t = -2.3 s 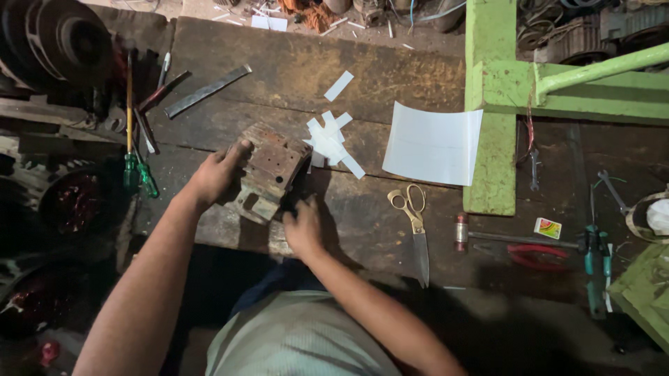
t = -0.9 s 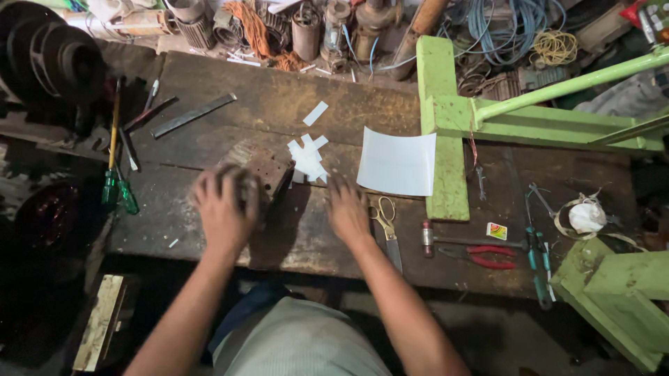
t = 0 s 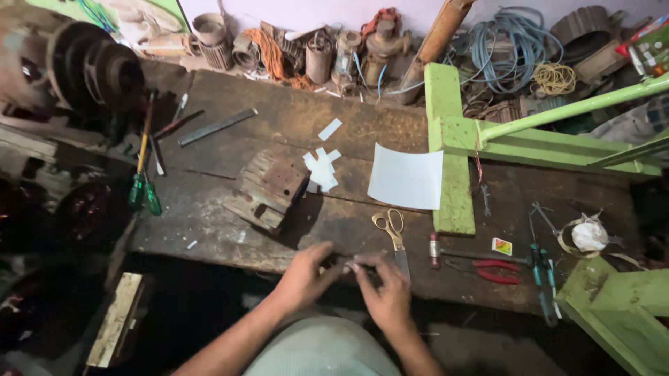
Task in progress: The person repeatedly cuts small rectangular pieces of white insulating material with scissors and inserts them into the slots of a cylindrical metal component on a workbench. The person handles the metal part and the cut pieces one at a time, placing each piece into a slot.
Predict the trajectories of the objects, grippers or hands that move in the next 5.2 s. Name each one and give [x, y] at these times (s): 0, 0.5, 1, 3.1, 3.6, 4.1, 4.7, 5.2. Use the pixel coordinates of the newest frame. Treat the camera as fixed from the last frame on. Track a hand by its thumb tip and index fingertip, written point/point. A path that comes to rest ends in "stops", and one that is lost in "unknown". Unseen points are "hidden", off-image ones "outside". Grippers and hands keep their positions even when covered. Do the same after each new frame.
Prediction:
brass-handled scissors: [397, 241] [397, 241] [397, 241] [397, 241] [397, 241] [397, 241] [397, 241] [384, 248]
small white insulation strip: [350, 266] [360, 266] hidden hidden hidden hidden hidden [351, 237]
left hand: [345, 270]/[342, 260] [347, 268]/[346, 254] [337, 266]/[330, 256] [349, 262]/[358, 248] [351, 261]/[358, 250] [366, 260]/[372, 251] [374, 254]/[374, 246] [352, 270]/[366, 252]
right hand: [357, 267]/[360, 259] [366, 277]/[369, 268] [367, 260]/[370, 256] [375, 243]/[380, 239] unknown

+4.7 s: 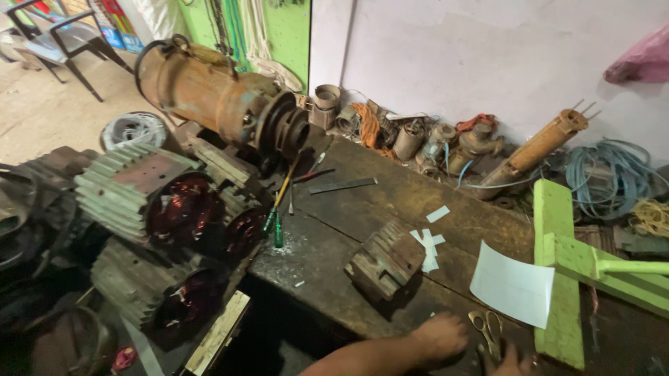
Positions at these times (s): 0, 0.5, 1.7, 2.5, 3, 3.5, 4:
brass-handled scissors: [491, 343] [475, 350] [467, 341] [492, 366] [459, 344] [454, 342] [458, 330]
small white insulation strip: hidden [436, 323] [441, 325] [458, 362] [440, 321] stops
left hand: [460, 351]/[460, 343] [432, 361]/[450, 346] [437, 356]/[452, 346] [464, 347]/[462, 338] [435, 354]/[450, 340] [436, 350]/[449, 340] [438, 340]/[455, 329]
right hand: [480, 339]/[505, 325] [466, 347]/[474, 343] [462, 344]/[465, 337] [465, 356]/[468, 362] [455, 349]/[465, 344] [459, 353]/[459, 339] [451, 330]/[456, 333]

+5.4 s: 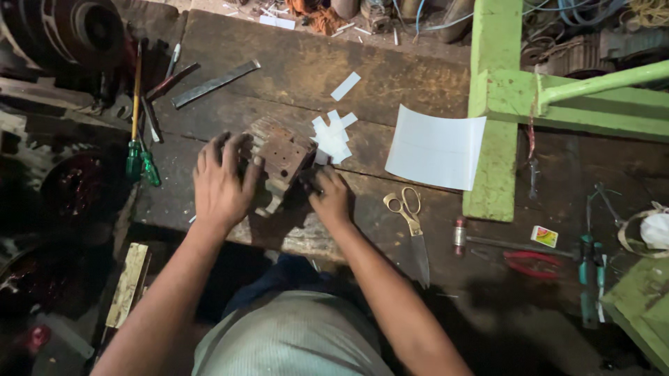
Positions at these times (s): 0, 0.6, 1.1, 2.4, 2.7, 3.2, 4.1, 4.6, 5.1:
small white insulation strip: hidden hidden hidden [346, 151] [351, 216] [356, 240] [372, 247] [377, 262] [382, 276]
left hand: [259, 160]/[243, 132] [259, 159]/[247, 133] [259, 159]/[248, 134] [255, 143]/[244, 138] [240, 194]/[233, 189] [343, 250]/[343, 231] [372, 249]/[366, 239] [356, 264]/[353, 249] [359, 285]/[364, 259]
right hand: [311, 189]/[316, 170] [316, 191]/[319, 170] [315, 192]/[317, 173] [346, 172]/[346, 156] [355, 254]/[363, 230] [366, 245]/[371, 231] [396, 228]/[398, 225] [393, 249]/[397, 243] [402, 274]/[408, 264]

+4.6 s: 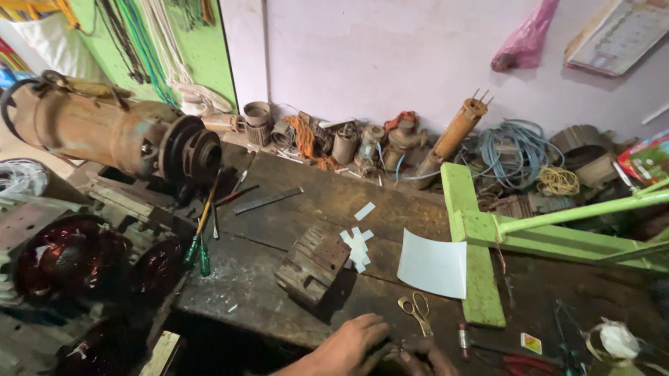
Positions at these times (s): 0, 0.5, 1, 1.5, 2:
small white insulation strip: [397, 360] [402, 375] outside outside hidden
left hand: [387, 353]/[385, 338] [390, 375]/[393, 348] [394, 368]/[396, 361] [396, 369]/[394, 361] [399, 324]/[407, 313]
right hand: [405, 353]/[409, 347] outside/[420, 370] outside outside [411, 326]/[434, 311]

